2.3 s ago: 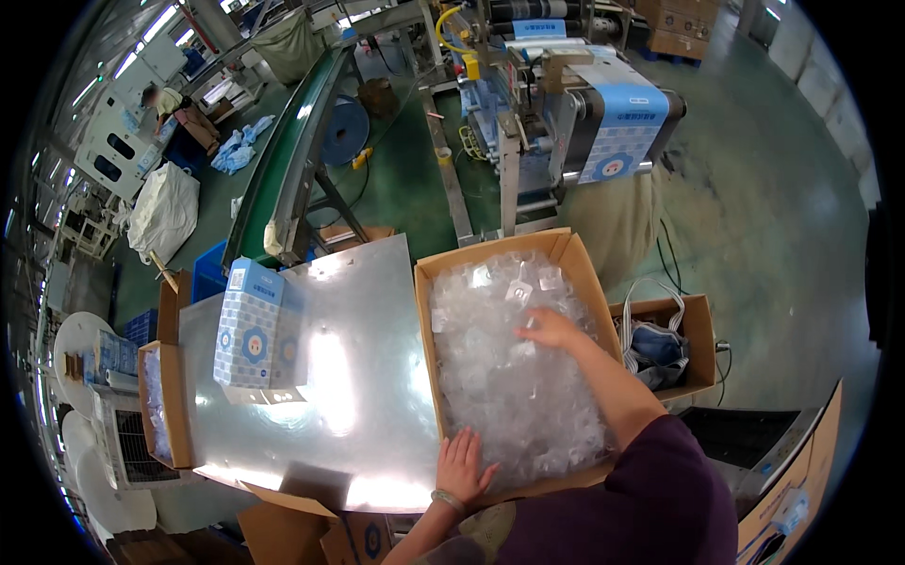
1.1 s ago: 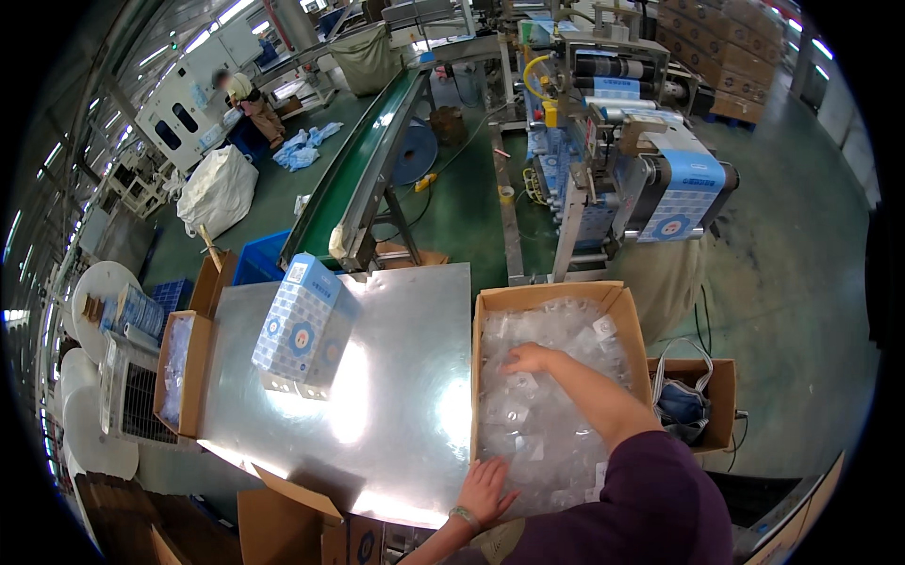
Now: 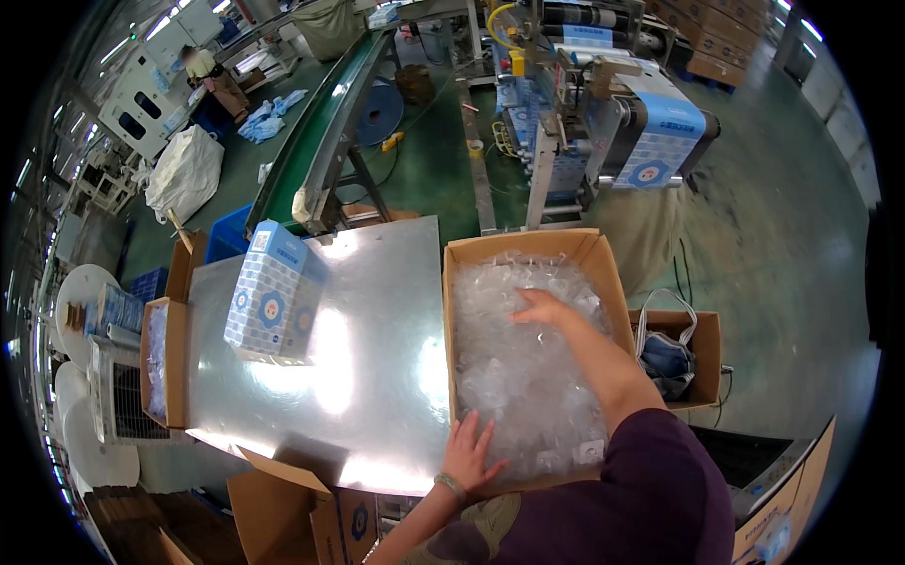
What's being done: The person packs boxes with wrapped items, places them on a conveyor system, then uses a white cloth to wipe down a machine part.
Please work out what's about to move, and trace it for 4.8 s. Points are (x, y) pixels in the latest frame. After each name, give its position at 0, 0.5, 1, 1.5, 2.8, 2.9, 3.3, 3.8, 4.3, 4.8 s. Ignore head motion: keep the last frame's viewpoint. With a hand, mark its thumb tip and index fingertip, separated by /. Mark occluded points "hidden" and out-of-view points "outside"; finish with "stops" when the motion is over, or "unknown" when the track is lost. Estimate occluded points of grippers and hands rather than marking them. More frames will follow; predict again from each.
blue and white tissue pack: (274, 292) (274, 292) (274, 292) (274, 292) (274, 292) (274, 292) (273, 284) (286, 333) (242, 401) (306, 503)
pile of clear plastic pieces: (529, 362) (539, 367) (537, 371) (524, 395) (453, 415) stops
left hand: (505, 460)/(490, 421) (504, 459)/(483, 416) (533, 461)/(509, 420) (458, 496)/(443, 467) outside/(335, 559) (342, 562)/(330, 555) (322, 543)/(313, 534) (331, 542)/(331, 536) (357, 549)/(358, 544) (354, 550)/(355, 546)
right hand: (511, 321)/(516, 299) (533, 409)/(520, 375) (560, 336)/(577, 315) (548, 429)/(559, 388) (344, 382)/(325, 356) (319, 371)/(294, 345) (283, 293)/(257, 277) (288, 351)/(267, 302) (223, 393)/(228, 393) (304, 503)/(282, 520)

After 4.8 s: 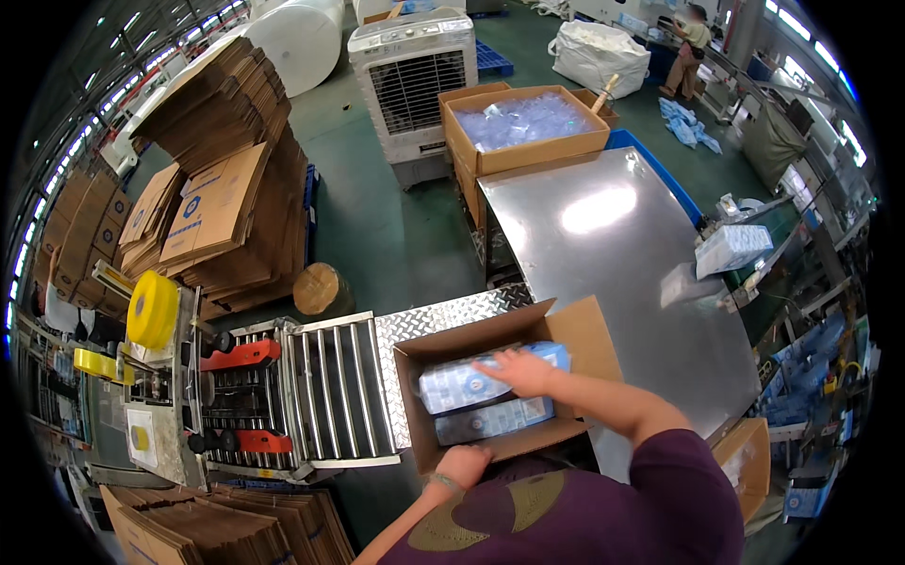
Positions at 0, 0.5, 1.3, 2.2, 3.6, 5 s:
blue and white tissue pack: (734, 249) (734, 249) (700, 288) (584, 312) (479, 362) (479, 362)
left hand: (480, 461)/(482, 458) (476, 466)/(476, 458) (487, 425)/(491, 417) (475, 451)/(484, 444) (509, 436)/(494, 433) (484, 440)/(475, 435)
right hand: (512, 386)/(473, 366) (494, 392)/(485, 381) (642, 282)/(668, 255) (613, 319)/(600, 305) (652, 418)/(663, 414) (626, 444)/(652, 442)

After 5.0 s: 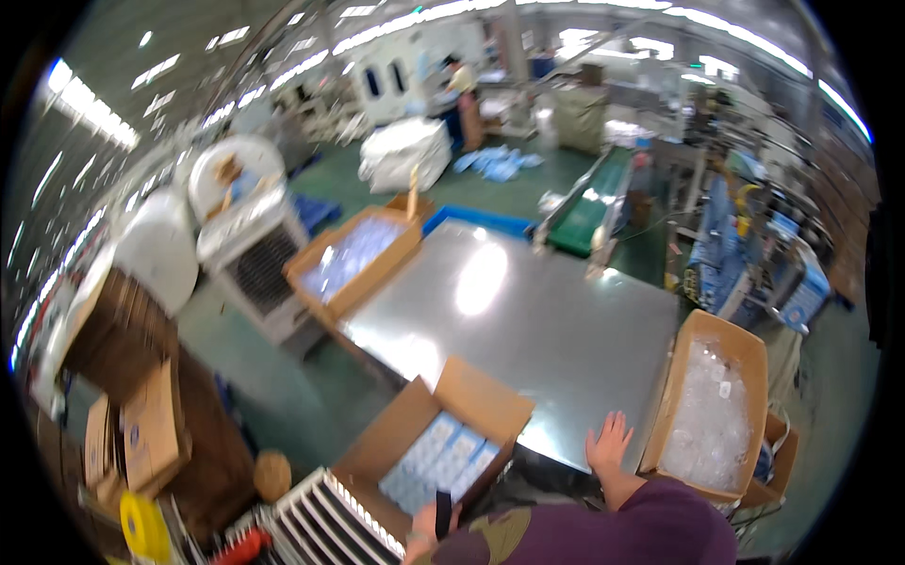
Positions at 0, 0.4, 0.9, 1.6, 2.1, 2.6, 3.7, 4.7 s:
left hand: (459, 508)/(452, 510) (464, 509)/(456, 507) (457, 503)/(449, 493) outside/(516, 555) outside outside outside outside
right hand: (591, 433)/(614, 414) (602, 429)/(622, 410) (608, 429)/(627, 410) (604, 432)/(624, 413) (607, 428)/(625, 409) (608, 420)/(627, 403) (598, 434)/(619, 414) (597, 435)/(617, 414)

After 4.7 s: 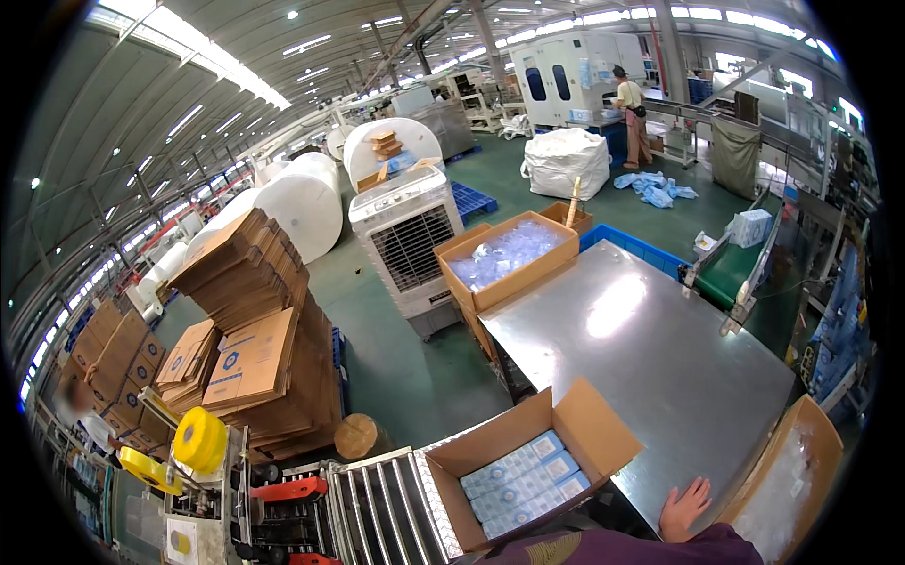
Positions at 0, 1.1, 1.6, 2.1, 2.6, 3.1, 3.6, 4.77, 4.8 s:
blue and white tissue pack: (751, 227) (751, 227) (705, 235) (650, 282) (574, 306) (417, 402) (457, 442) (524, 488) (527, 488)
left hand: (409, 554)/(417, 557) (523, 510)/(518, 499) (535, 510)/(529, 503) (532, 518)/(527, 513) (531, 534)/(534, 519) (535, 531)/(539, 525) (540, 528)/(542, 524) (547, 506)/(539, 491) (549, 505)/(543, 485)
right hand: (676, 494)/(702, 479) (698, 466)/(718, 449) (718, 326)/(719, 296) (656, 347)/(666, 305) (642, 337)/(628, 344) (545, 453)/(523, 422) (561, 485)/(525, 460) (699, 469)/(716, 459) (698, 475)/(715, 465)

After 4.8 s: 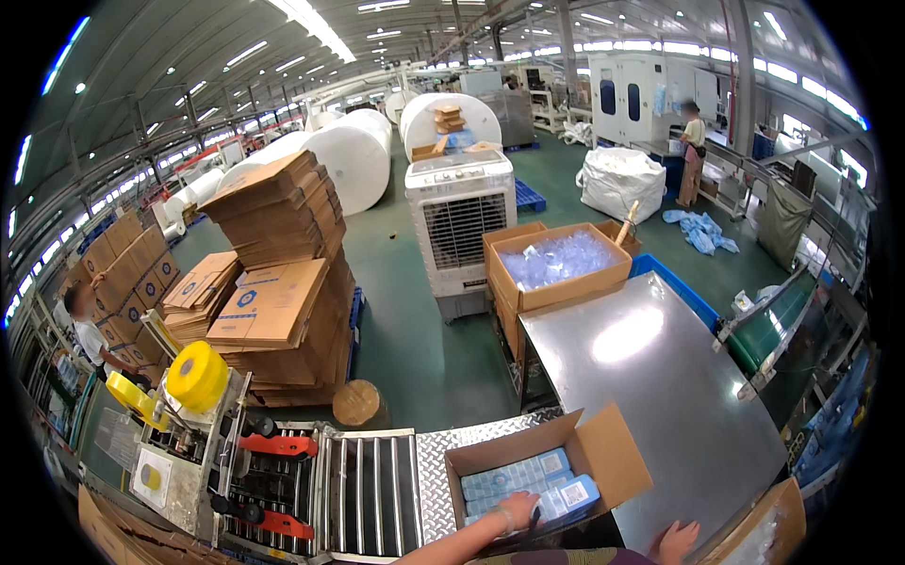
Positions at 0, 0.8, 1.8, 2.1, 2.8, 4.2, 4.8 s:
left hand: (541, 521)/(540, 500) (552, 521)/(557, 497) (540, 531)/(535, 527) stops

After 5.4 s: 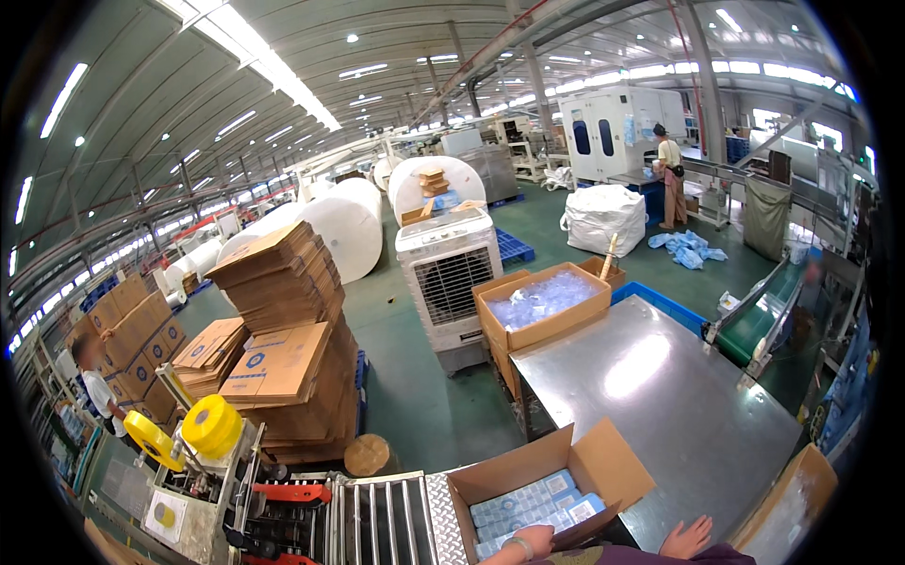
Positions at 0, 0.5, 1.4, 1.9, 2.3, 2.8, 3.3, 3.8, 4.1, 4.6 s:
left hand: (553, 544)/(548, 538) (545, 543)/(540, 539) (544, 545)/(543, 538) (543, 548)/(541, 538) (543, 549)/(539, 541) (544, 550)/(541, 542) (502, 535)/(491, 519) (467, 525)/(455, 524) (468, 527)/(453, 522) (469, 532)/(460, 530)

